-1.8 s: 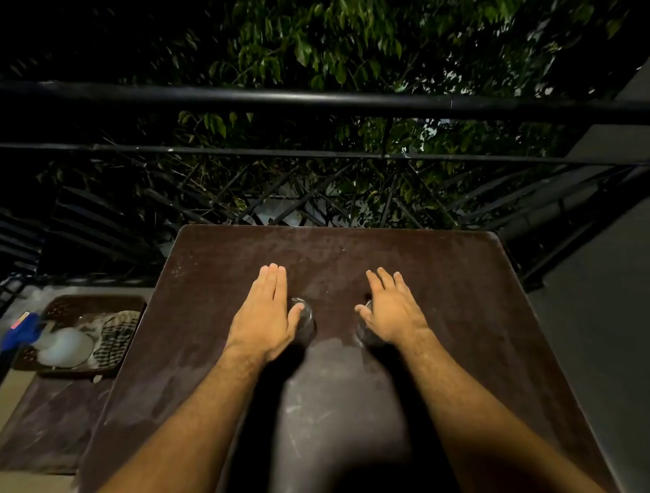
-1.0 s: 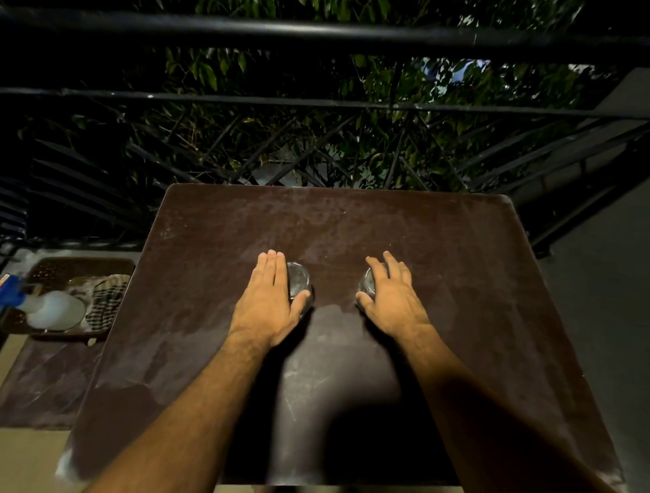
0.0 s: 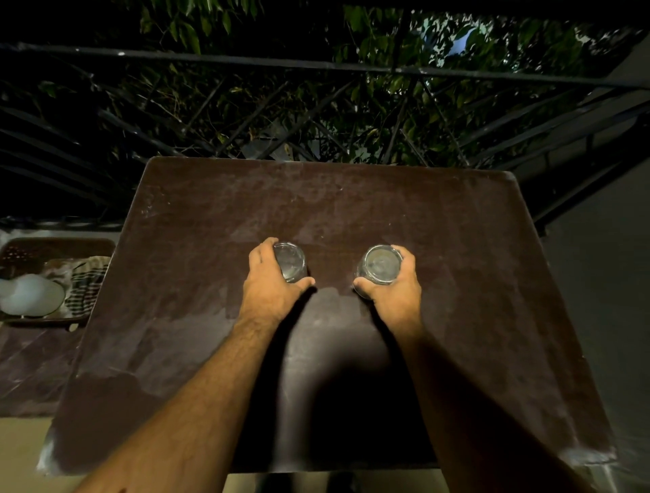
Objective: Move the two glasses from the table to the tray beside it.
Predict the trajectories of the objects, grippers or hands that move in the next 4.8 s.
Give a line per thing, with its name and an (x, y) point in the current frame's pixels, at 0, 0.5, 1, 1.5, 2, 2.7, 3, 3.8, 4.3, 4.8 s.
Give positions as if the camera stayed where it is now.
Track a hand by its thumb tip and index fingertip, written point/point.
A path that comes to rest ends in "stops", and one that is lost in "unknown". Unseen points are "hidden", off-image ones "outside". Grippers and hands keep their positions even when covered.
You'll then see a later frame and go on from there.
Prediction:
clear drinking glass: (289, 263) (288, 263) (288, 263) (243, 256) (51, 262) outside outside (2, 357) outside outside
clear drinking glass: (380, 266) (376, 265) (380, 264) (344, 257) (133, 258) outside outside (64, 356) (52, 355) (63, 357)
left hand: (315, 281)/(275, 240) (311, 279)/(276, 239) (311, 280)/(278, 241) (267, 272)/(231, 231) (94, 277)/(52, 233) outside outside (19, 369)/outside (8, 361)/outside outside
right hand: (354, 284)/(391, 249) (353, 284)/(390, 249) (354, 283)/(392, 248) (323, 274)/(359, 240) (148, 276)/(185, 236) outside outside/(16, 309) (36, 379)/(70, 337) (13, 365)/(58, 331) (42, 280)/(54, 262)

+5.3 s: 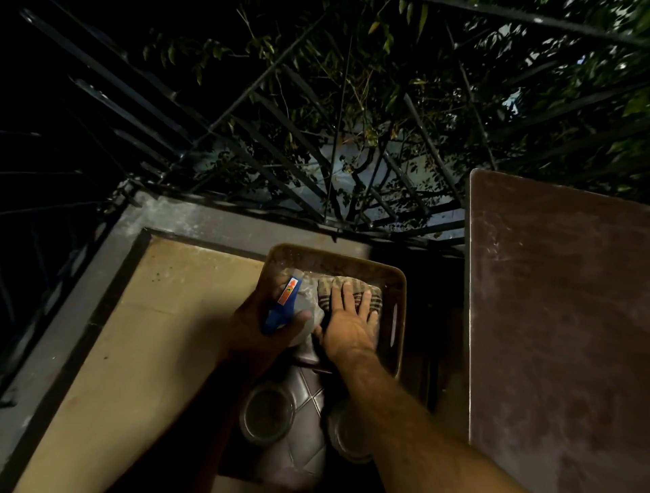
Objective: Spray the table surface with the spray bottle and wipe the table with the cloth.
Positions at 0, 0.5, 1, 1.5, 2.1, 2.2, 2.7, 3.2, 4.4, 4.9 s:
spray bottle with blue nozzle: (288, 315) (285, 322) (385, 369) outside outside outside outside outside outside outside
checked cloth: (349, 302) (345, 308) (487, 345) outside outside outside outside outside outside outside
left hand: (311, 318)/(290, 286) (298, 300)/(296, 288) (430, 315)/(449, 293) outside outside outside outside outside outside outside
right hand: (316, 324)/(339, 282) (354, 314)/(353, 278) (497, 342)/(481, 281) outside outside outside outside outside outside outside

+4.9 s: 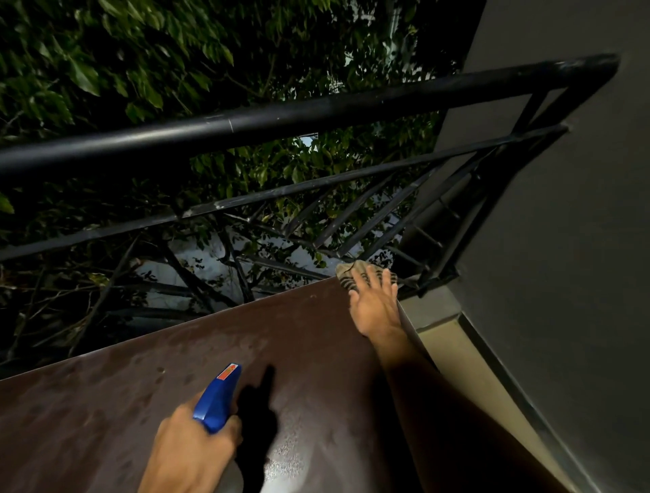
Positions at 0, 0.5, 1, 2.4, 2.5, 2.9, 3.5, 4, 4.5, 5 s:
spray bottle with blue nozzle: (215, 454) (203, 455) outside outside outside outside outside outside outside outside
checked cloth: (364, 278) (320, 309) (344, 300) outside (73, 480) (91, 402) (43, 462) (33, 424) outside outside
left hand: (232, 418)/(232, 386) (222, 423)/(222, 414) (212, 426)/(214, 442) outside outside outside outside outside outside outside
right hand: (356, 289)/(359, 264) (325, 317)/(318, 291) (336, 317)/(335, 289) outside (89, 492)/(70, 470) (74, 443)/(69, 410) outside/(29, 464) (37, 440)/(18, 414) outside outside

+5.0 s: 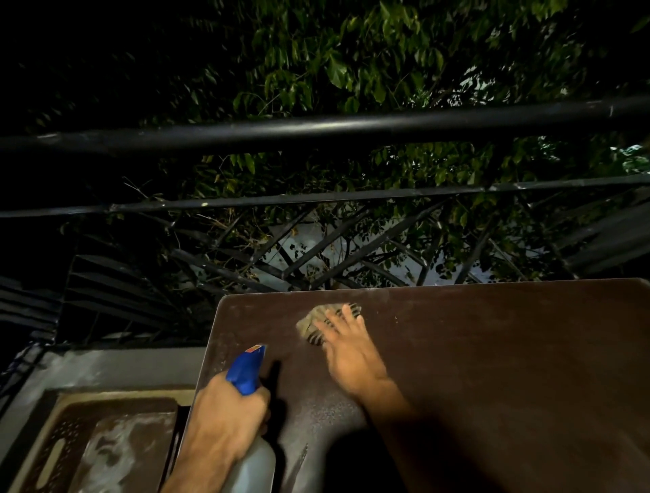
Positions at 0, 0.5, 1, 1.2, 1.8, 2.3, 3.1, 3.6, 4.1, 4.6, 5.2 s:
spray bottle with blue nozzle: (247, 442) (250, 436) (243, 433) (237, 433) (185, 465) (143, 473) (130, 450) (144, 445) (147, 474) outside outside
checked cloth: (327, 322) (303, 370) (302, 368) (296, 392) (268, 380) (230, 342) (212, 333) (218, 412) (267, 338) (265, 396) outside
left hand: (268, 393)/(261, 402) (269, 385)/(259, 389) (262, 381)/(253, 393) (254, 383)/(250, 392) (204, 402)/(199, 414) (165, 418)/(161, 430) (152, 396)/(152, 406) (163, 393)/(165, 404) (171, 412)/(174, 426) outside outside
right hand: (328, 339)/(316, 314) (317, 381)/(299, 370) (302, 405)/(281, 382) (303, 419)/(282, 402) (267, 405)/(251, 389) (233, 354)/(214, 330) (215, 345)/(199, 323) (207, 461)/(189, 423) (265, 362)/(252, 333) (276, 411)/(251, 383) outside

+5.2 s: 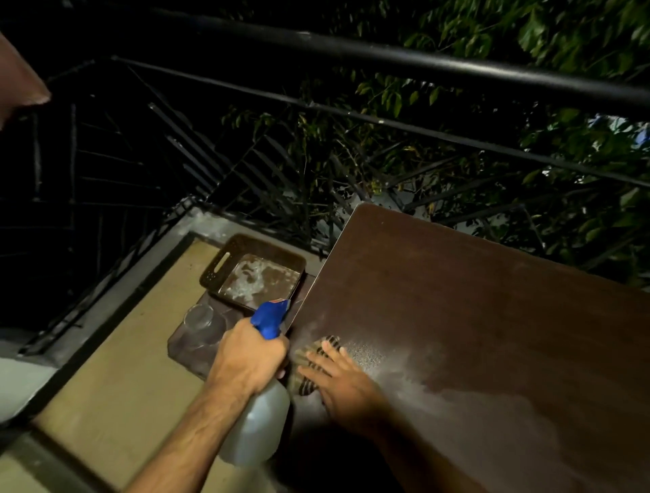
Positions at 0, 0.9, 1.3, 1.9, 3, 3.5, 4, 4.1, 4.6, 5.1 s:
spray bottle with blue nozzle: (256, 401) (229, 420) (216, 460) (231, 484) (309, 474) (348, 477) outside outside outside outside
checked cloth: (314, 365) (291, 349) (275, 405) (304, 384) (360, 419) (411, 414) (451, 412) (482, 394) (433, 472) (457, 476)
left hand: (280, 337)/(276, 346) (250, 353)/(246, 362) (244, 385)/(234, 395) (261, 405)/(251, 419) (346, 413)/(344, 425) (390, 419)/(389, 432) (435, 438)/(438, 456) (439, 443)/(445, 465) (459, 450)/(459, 470) (474, 449)/(479, 468)
right hand: (322, 388)/(301, 361) (294, 362)/(281, 338) (274, 443)/(257, 413) (321, 400)/(301, 370) (354, 466)/(342, 432) (410, 453)/(399, 417) (456, 438)/(443, 401) (477, 421)/(472, 383) outside/(418, 472) outside/(431, 472)

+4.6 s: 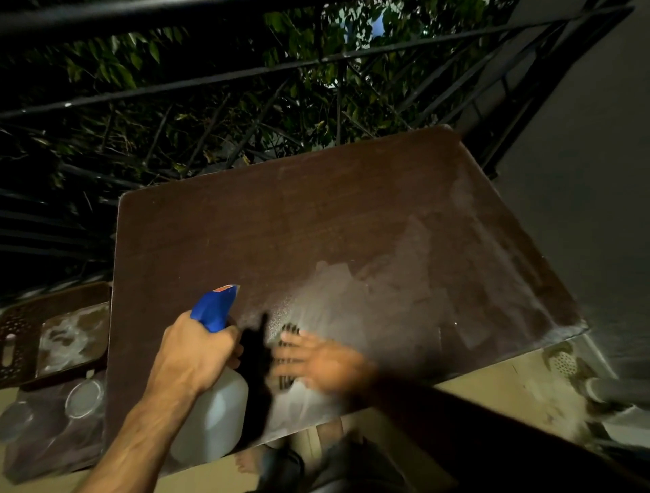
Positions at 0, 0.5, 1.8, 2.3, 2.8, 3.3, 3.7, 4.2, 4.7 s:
spray bottle with blue nozzle: (210, 392) (226, 381) (174, 419) (169, 405) (272, 339) (315, 298) (347, 280) (352, 271) (364, 289)
checked cloth: (285, 357) (298, 346) (311, 345) (324, 352) (310, 374) (386, 255) (377, 284) (384, 280) (449, 239)
left hand: (231, 332)/(236, 344) (244, 322)/(251, 332) (218, 364)/(219, 378) (221, 353)/(223, 365) (306, 295)/(307, 307) (337, 257)/(346, 254) (366, 247)/(372, 249) (371, 240)/(377, 246) (385, 257)/(397, 255)
right hand: (302, 378)/(274, 366) (296, 376)/(280, 358) (304, 365)/(301, 335) (335, 370)/(327, 339) (320, 393)/(306, 378) (382, 281)/(370, 256) (394, 291)/(374, 277) (373, 307)/(362, 290) (446, 258)/(441, 230)

